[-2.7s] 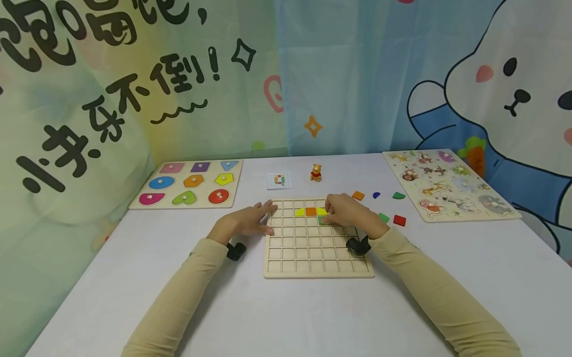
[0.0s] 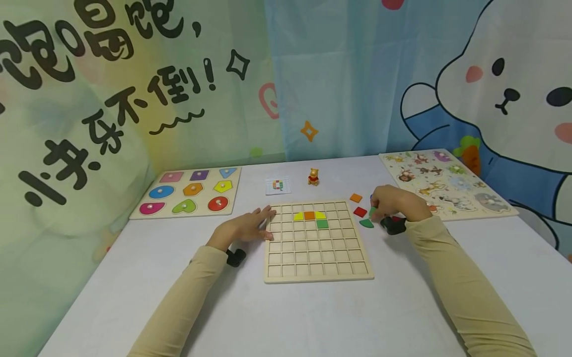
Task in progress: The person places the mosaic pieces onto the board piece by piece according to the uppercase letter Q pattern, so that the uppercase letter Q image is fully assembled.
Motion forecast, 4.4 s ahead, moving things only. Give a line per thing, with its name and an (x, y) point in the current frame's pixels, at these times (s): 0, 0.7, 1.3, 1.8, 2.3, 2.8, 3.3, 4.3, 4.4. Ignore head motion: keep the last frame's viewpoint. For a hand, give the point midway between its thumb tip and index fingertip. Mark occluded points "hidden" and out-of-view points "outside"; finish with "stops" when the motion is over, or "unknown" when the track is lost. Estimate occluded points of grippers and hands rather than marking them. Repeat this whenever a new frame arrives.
green square mosaic piece: (373, 212) (362, 203) (343, 213) (327, 228) (324, 232) stops
right hand: (378, 216) (366, 206) (347, 214) (334, 224) (329, 227) (329, 229) (330, 230) (333, 227) (337, 223)

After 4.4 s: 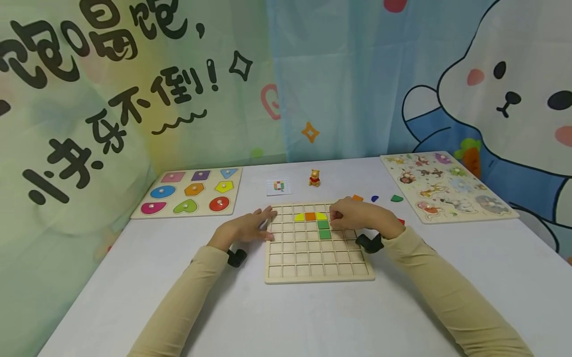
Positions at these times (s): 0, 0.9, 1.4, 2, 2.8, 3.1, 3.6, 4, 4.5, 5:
green quarter-circle mosaic piece: (397, 198) (397, 198) (397, 198) (396, 198) (392, 202) (392, 202) hidden hidden hidden (345, 223)
right hand: (338, 224) (396, 196) (399, 195) (397, 201) (391, 209) (393, 209) (382, 202) (363, 205) (358, 205) (349, 221)

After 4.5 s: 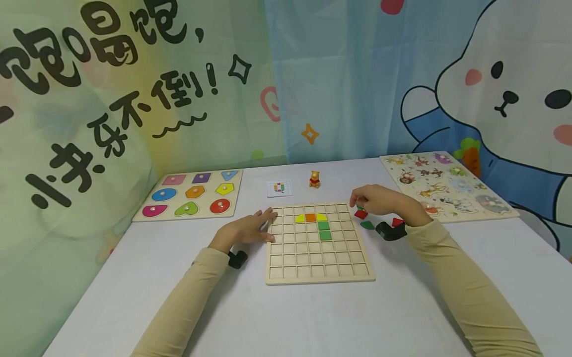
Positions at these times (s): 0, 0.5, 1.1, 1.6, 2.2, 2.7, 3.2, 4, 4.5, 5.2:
green quarter-circle mosaic piece: hidden (344, 224) (332, 239) (326, 245) stops
right hand: (358, 205) (349, 222) (338, 234) (333, 241) (330, 241) (331, 242) (333, 242) (333, 245) (334, 237) (361, 218)

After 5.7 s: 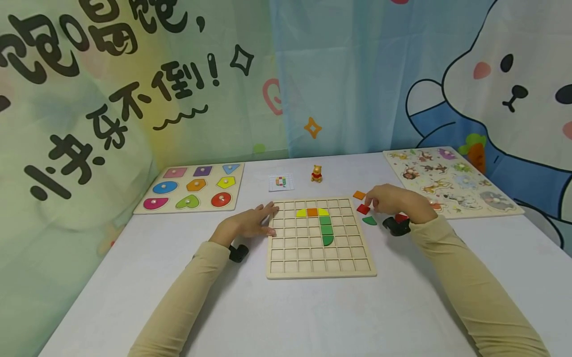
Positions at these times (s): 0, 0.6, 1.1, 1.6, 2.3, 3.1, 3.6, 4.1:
red square mosaic piece: (401, 218) (401, 218) (398, 216) (375, 213) (346, 208) (301, 221) stops
right hand: (375, 208) (399, 204) (401, 218) unknown

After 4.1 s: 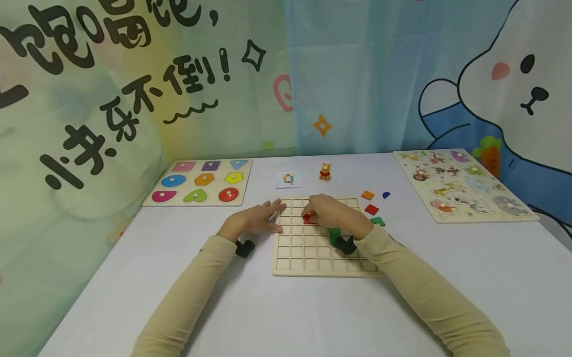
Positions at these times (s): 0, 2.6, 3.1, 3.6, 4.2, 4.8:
red square mosaic piece: (372, 209) (369, 208) (368, 207) (367, 205) (356, 202) (327, 211)
right hand: (312, 217) (370, 208) unknown

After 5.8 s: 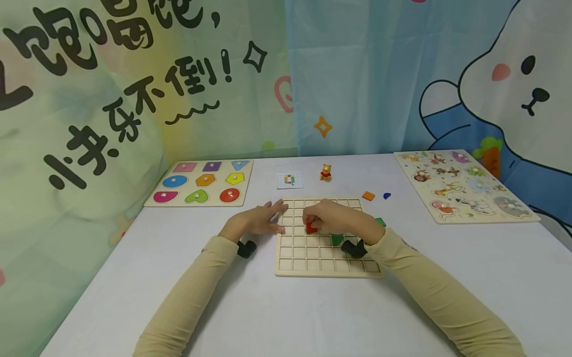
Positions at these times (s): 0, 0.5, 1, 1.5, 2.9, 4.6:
right hand: (315, 224) (315, 226) (314, 228) (315, 230) (359, 200) unknown

